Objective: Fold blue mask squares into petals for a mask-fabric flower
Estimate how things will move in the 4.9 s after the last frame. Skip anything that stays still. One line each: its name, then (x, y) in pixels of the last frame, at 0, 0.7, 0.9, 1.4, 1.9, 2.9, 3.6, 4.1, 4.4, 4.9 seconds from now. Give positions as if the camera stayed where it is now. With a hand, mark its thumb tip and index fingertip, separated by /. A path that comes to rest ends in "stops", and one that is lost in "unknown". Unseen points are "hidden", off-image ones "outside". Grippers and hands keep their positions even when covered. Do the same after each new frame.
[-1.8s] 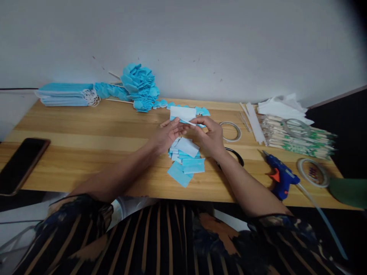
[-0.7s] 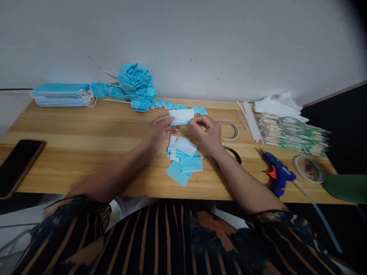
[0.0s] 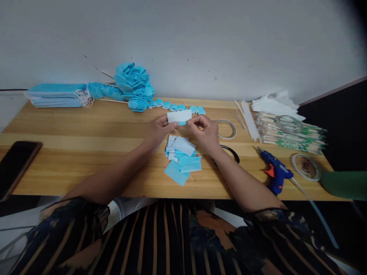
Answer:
blue and white mask fabric piece: (179, 117) (181, 121) (182, 117) (175, 115) (179, 119) (178, 119) (178, 120) (183, 119) (184, 121) (184, 129)
left hand: (181, 122)/(180, 119) (178, 122)/(176, 118) (180, 121)/(177, 111) (174, 114)/(173, 119) (180, 118)/(179, 125) (183, 124)/(183, 127) (182, 126)/(180, 131) (181, 124)/(175, 128) (183, 124)/(177, 130) (184, 129)/(178, 136)
right hand: (188, 122)/(189, 126) (182, 124)/(186, 107) (183, 123)/(187, 106) (190, 119)/(190, 105) (183, 127)/(177, 127) (183, 124)/(187, 125) (183, 124)/(188, 124) (179, 131)/(179, 123) (181, 126)/(183, 122) (184, 123)/(186, 122)

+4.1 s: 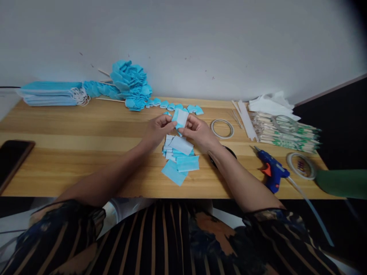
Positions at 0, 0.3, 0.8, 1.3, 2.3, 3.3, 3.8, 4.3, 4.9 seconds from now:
blue and white mask fabric piece: (180, 118) (182, 120) (182, 128) (178, 129) (177, 129) (181, 117) (182, 119) (179, 120) (176, 119)
left hand: (179, 123)/(172, 128) (180, 123)/(175, 129) (181, 128)/(176, 135) (176, 124)/(175, 131) (178, 123)/(176, 129) (179, 123)/(175, 129) (181, 126)/(177, 132) (180, 124)/(175, 130) (181, 123)/(175, 130)
right hand: (176, 130)/(177, 122) (179, 125)/(181, 121) (182, 122)/(184, 121) (184, 126)/(179, 127) (182, 121)/(179, 118) (182, 121)/(182, 123) (182, 119)/(185, 127) (179, 125)/(180, 119) (179, 125)/(182, 127)

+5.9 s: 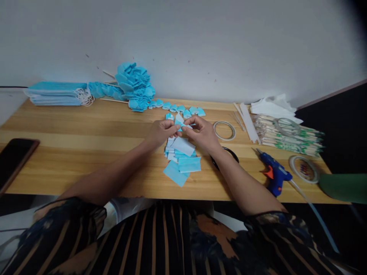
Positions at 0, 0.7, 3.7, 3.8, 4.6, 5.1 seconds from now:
blue and white mask fabric piece: (180, 122) (186, 121) (210, 107) (211, 106) (215, 107) (209, 110)
right hand: (182, 127)/(184, 125) (185, 120)/(191, 126) (215, 100)/(209, 112) (214, 100)/(209, 112) (214, 100)/(217, 112) (209, 107)/(212, 115)

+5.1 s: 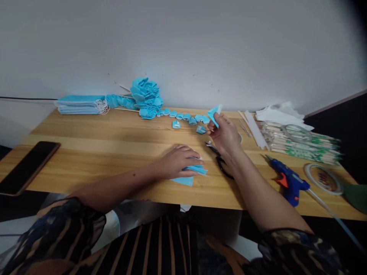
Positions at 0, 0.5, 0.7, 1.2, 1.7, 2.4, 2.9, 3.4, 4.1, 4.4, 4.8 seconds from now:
blue and white mask fabric piece: (214, 115) (195, 128) (188, 132) (186, 135) (186, 136) (186, 138) (184, 133) stops
left hand: (198, 175)/(203, 165) (182, 131)/(184, 133) (183, 133)/(182, 138) (183, 136)/(178, 143) (185, 138)/(181, 144) (186, 139)/(180, 146) (184, 136)/(178, 144) (183, 138)/(179, 145) (182, 138)/(180, 146) (180, 133)/(181, 145) (182, 137)/(180, 146)
right hand: (214, 112)/(217, 120) (194, 126)/(195, 131) (187, 131)/(188, 136) (191, 126)/(191, 139) (184, 135)/(189, 141) (187, 132)/(190, 139) (188, 131)/(192, 134) (186, 136)/(187, 140) (188, 135)/(191, 138) stops

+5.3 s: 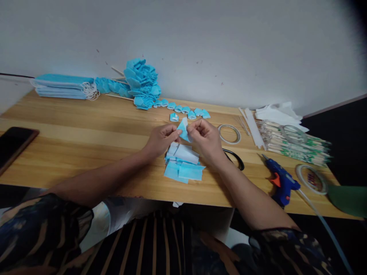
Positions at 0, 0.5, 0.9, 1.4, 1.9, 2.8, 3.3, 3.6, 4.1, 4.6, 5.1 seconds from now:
blue and white mask fabric piece: (183, 130) (186, 130) (186, 129) (186, 134) (181, 126) (177, 125) (177, 125) (178, 125) (179, 126) stops
left hand: (182, 131)/(177, 140) (182, 130)/(177, 140) (182, 131)/(177, 136) (185, 135)/(180, 140) (179, 125)/(176, 132) (180, 123)/(176, 129) (181, 126)/(178, 131) (184, 127)/(177, 134) (184, 129)/(178, 136) (185, 129)/(179, 136) (185, 133)/(178, 137)
right hand: (187, 128)/(190, 131) (183, 130)/(189, 135) (184, 128)/(190, 133) (181, 130)/(188, 135) (189, 127)/(187, 118) (188, 130)/(183, 121) (181, 134)/(179, 136) (181, 132)/(183, 135) (181, 131)/(185, 134) (181, 131)/(181, 121) (183, 130)/(180, 125)

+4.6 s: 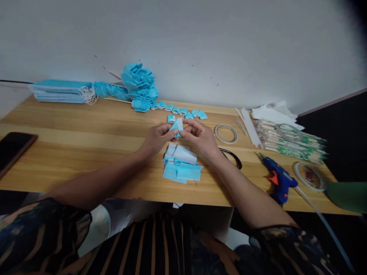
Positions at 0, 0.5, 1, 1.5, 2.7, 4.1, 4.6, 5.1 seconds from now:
blue and white mask fabric piece: (177, 127) (177, 129) (179, 136) (179, 134) (178, 136) (176, 132) stops
left hand: (182, 130)/(176, 137) (182, 134)/(176, 138) (184, 138)/(177, 142) (181, 136)/(177, 139) (185, 136)/(179, 140) (182, 132)/(178, 135) stops
right hand: (178, 132)/(179, 123) (180, 130)/(177, 126) (180, 132)/(180, 133) (185, 128)/(179, 123) (186, 131)/(176, 133) (187, 126)/(182, 122) (178, 133)/(183, 134) (182, 131)/(183, 135)

